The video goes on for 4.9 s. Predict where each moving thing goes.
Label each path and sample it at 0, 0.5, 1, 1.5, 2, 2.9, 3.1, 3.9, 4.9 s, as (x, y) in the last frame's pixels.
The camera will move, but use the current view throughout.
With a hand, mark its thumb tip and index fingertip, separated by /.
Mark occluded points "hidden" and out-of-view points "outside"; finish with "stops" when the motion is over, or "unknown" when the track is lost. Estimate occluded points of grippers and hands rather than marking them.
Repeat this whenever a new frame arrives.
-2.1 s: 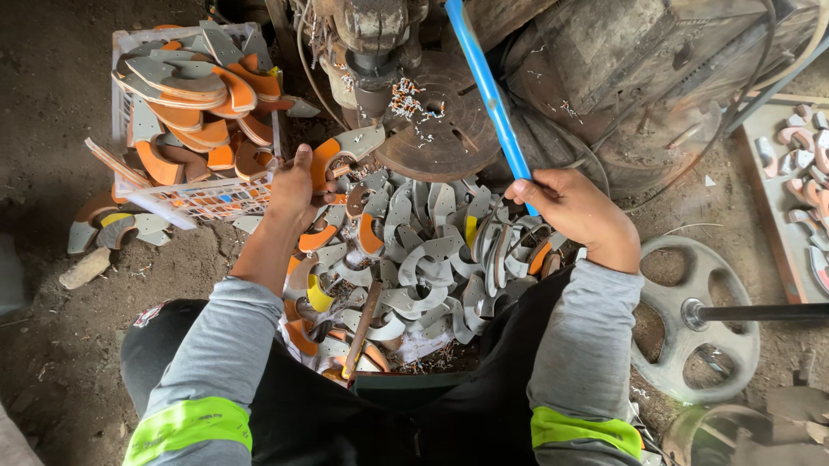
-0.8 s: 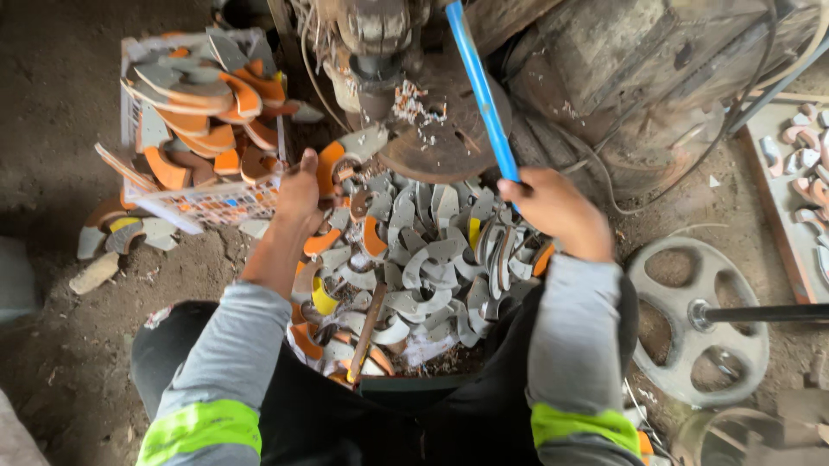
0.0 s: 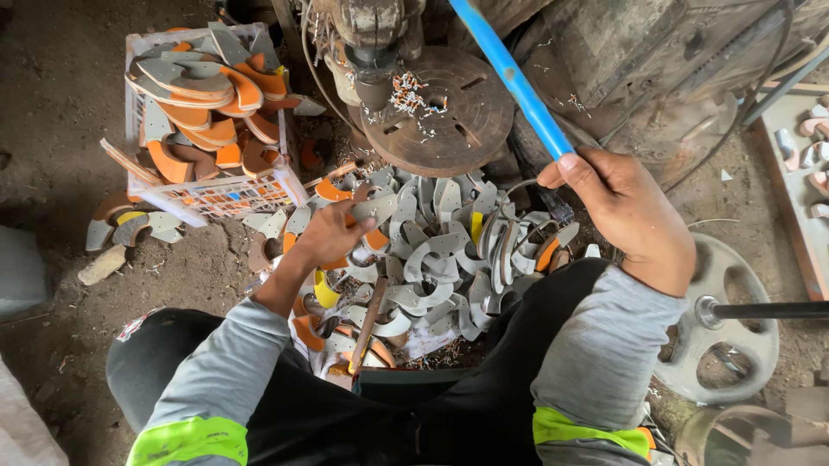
blue drill press lever: (514, 83) (515, 84) (521, 88) (531, 99) (518, 85) (510, 84) (511, 83) (484, 95) (473, 91)
curved orange and grey piece: (359, 214) (364, 222) (367, 279) hidden hidden hidden hidden hidden hidden
curved brown and grey piece: (314, 259) (314, 259) (314, 259) (314, 259) (320, 250) (384, 191) (388, 167) (365, 134) (365, 139)
left hand: (374, 220)/(362, 206) (389, 224)/(364, 217) (376, 283)/(372, 283) (497, 336)/(504, 337) (329, 260)/(304, 251) (384, 204)/(386, 188) (375, 191)/(373, 165) (359, 157)/(356, 134) (351, 156)/(353, 134)
right hand: (563, 160)/(547, 176) (562, 159)/(546, 174) (564, 159)/(546, 171) (561, 152)/(543, 165) (556, 154)/(538, 167) (558, 161)/(539, 170) (560, 160)/(540, 169) (504, 179)/(505, 185) (481, 166)/(492, 173)

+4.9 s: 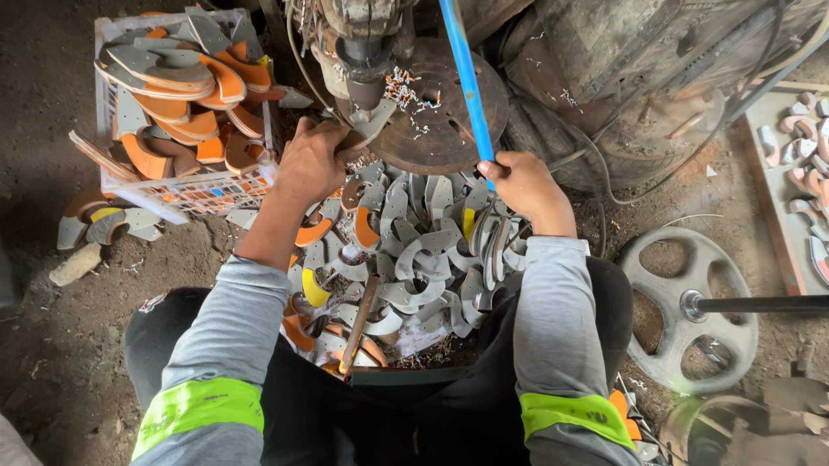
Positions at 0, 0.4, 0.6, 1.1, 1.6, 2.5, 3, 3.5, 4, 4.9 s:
blue drill press lever: (468, 85) (504, 84) (471, 84) (492, 86) (510, 77) (472, 85) (487, 84) (528, 74) (474, 81) (512, 82)
curved brown and grey piece: (360, 133) (356, 124) (358, 129) (357, 131) (351, 134) (343, 142) (341, 138) (342, 137) (341, 136) (365, 127)
left hand: (343, 151)/(345, 128) (348, 153)/(347, 126) (348, 153)/(348, 129) (338, 155)/(344, 128) (342, 160)/(340, 137) (331, 170)/(328, 144) (334, 169)/(331, 145) (334, 171)/(330, 147) (331, 168)/(326, 144) (339, 127)/(351, 139)
right hand: (476, 161)/(487, 168) (543, 175)/(542, 184) (477, 157)/(489, 164) (520, 179)/(518, 182) (555, 163)/(541, 173) (483, 165)/(484, 169) (510, 174)/(516, 181) (571, 160)/(564, 176) (490, 165)/(501, 172) (558, 166)/(544, 177)

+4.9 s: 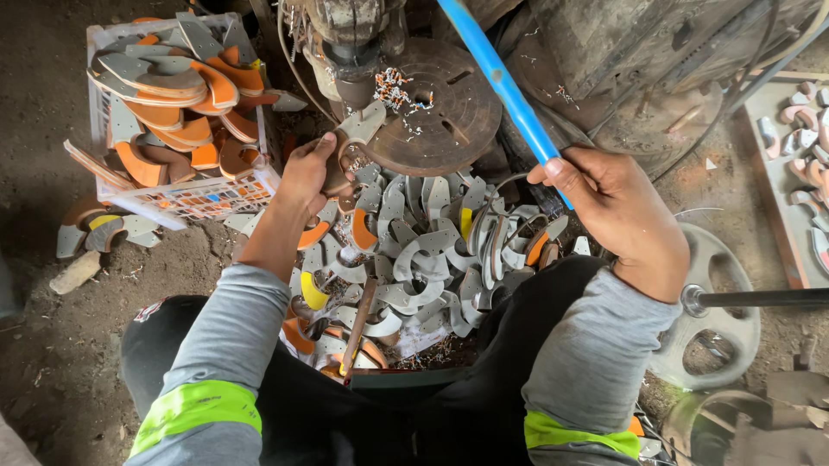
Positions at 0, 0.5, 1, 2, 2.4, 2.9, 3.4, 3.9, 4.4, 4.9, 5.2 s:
blue drill press lever: (501, 85) (485, 88) (502, 83) (512, 78) (507, 82) (512, 85) (514, 84) (513, 85) (523, 95) (523, 94) (510, 87)
curved brown and grey piece: (347, 137) (350, 135) (339, 147) (330, 177) (350, 196) (362, 212) (375, 225) (376, 266) (451, 329) hidden hidden
left hand: (332, 132)/(345, 144) (335, 128)/(348, 141) (323, 142)/(332, 156) (319, 162)/(328, 171) (353, 171)/(338, 210) (384, 200)/(356, 194) (398, 220)/(384, 228) (395, 242)/(400, 281) (436, 338)/(444, 325) (328, 231)/(330, 228) (326, 285)/(290, 287)
right hand: (549, 169)/(537, 180) (514, 182)/(509, 182) (554, 179)/(548, 187) (566, 154)/(548, 171) (562, 157)/(545, 170) (565, 156)/(546, 167) (563, 155)/(542, 164) (563, 155)/(544, 163) (561, 147)/(540, 156) (566, 153)/(545, 162) (559, 156)/(539, 165)

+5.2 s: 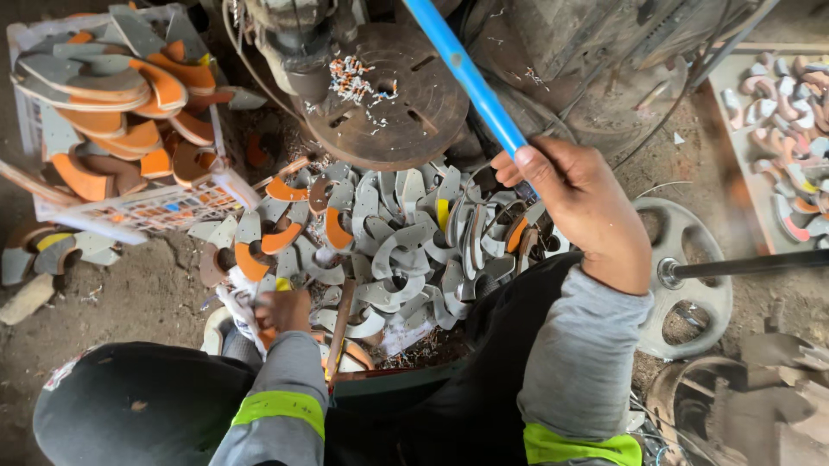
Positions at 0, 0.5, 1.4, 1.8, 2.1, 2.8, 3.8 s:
blue drill press lever: (468, 80) (457, 67) (452, 67) (445, 85) (420, 74) (418, 74) (422, 81)
curved yellow and grey piece: (282, 285) (298, 258) (308, 140) (304, 142) (307, 140) (306, 139) (305, 146)
left hand: (301, 294)/(263, 299) (288, 280)/(293, 265) (319, 160)/(306, 140) stops
right hand: (524, 151)/(505, 161) (519, 152)/(502, 160) (515, 155)/(496, 159) (486, 177)/(483, 179) (449, 166)/(458, 171) (450, 163)/(461, 172) (449, 172)/(465, 183)

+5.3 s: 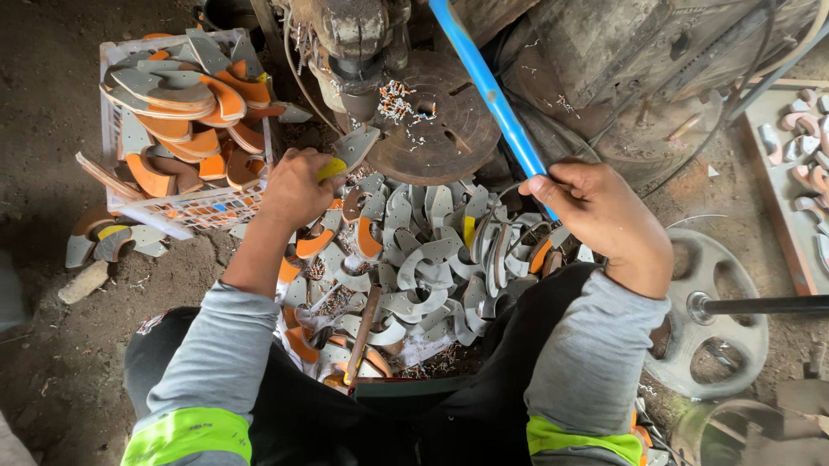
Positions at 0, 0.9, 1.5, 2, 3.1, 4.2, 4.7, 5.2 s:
blue drill press lever: (490, 93) (471, 98) (465, 98) (482, 99) (490, 91) (478, 96) (483, 92) (523, 96)
curved yellow and grey piece: (342, 159) (340, 160) (338, 162) (338, 162) (342, 148) (329, 157) (330, 157) (364, 230)
left hand: (341, 179)/(333, 161) (339, 184)/(331, 167) (335, 182)/(329, 167) (334, 180)/(326, 164) (323, 140)/(343, 155) (310, 152)/(326, 164) (310, 150)/(326, 163) (378, 240)/(357, 231)
right hand: (533, 187)/(527, 189) (491, 188)/(506, 197) (487, 188)/(498, 198) (513, 191)/(516, 206) (541, 186)/(540, 189) (516, 188)/(517, 190) (509, 188)/(517, 201) (573, 161)/(568, 176)

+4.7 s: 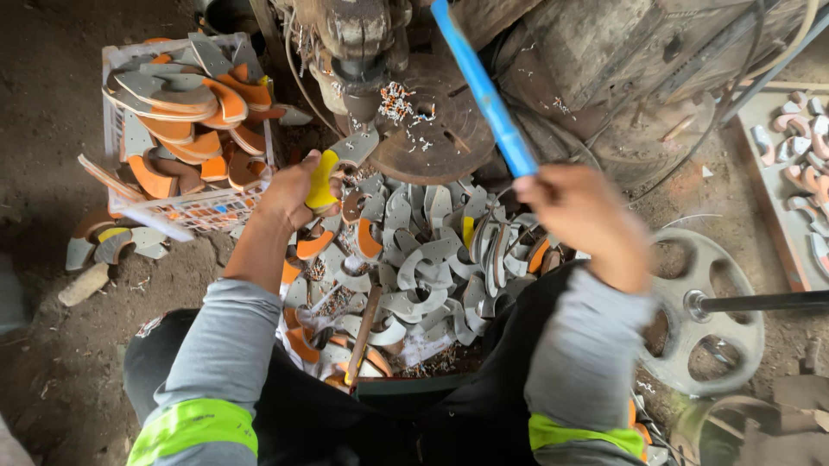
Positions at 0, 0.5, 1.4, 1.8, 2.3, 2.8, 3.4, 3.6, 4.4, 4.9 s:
blue drill press lever: (484, 91) (524, 93) (536, 108) (540, 110) (538, 104) (530, 96) (528, 92) (521, 84) (513, 88) (502, 99)
curved yellow and grey piece: (334, 155) (367, 227) hidden hidden hidden hidden hidden hidden hidden hidden
curved orange and grey piece: (301, 344) (301, 344) (301, 344) (301, 344) (301, 344) (309, 336) (403, 199) (372, 162) (376, 153) (362, 139)
left hand: (315, 148)/(331, 161) (382, 237)/(361, 229) (492, 360)/(497, 355) (344, 253)/(349, 252) (334, 324)/(298, 306) (345, 360)/(336, 343) (371, 214)/(374, 224) (364, 167)/(367, 173) (376, 178)/(363, 159) (366, 163)/(351, 139)
right hand: (510, 184)/(518, 197) (573, 156)/(568, 172) (573, 148)/(566, 166) (571, 153)/(566, 166) (569, 145)/(563, 158) (570, 148)/(564, 163) (573, 150)/(565, 163) (573, 151)/(564, 162) (563, 154)/(554, 166) (546, 181)/(542, 184)

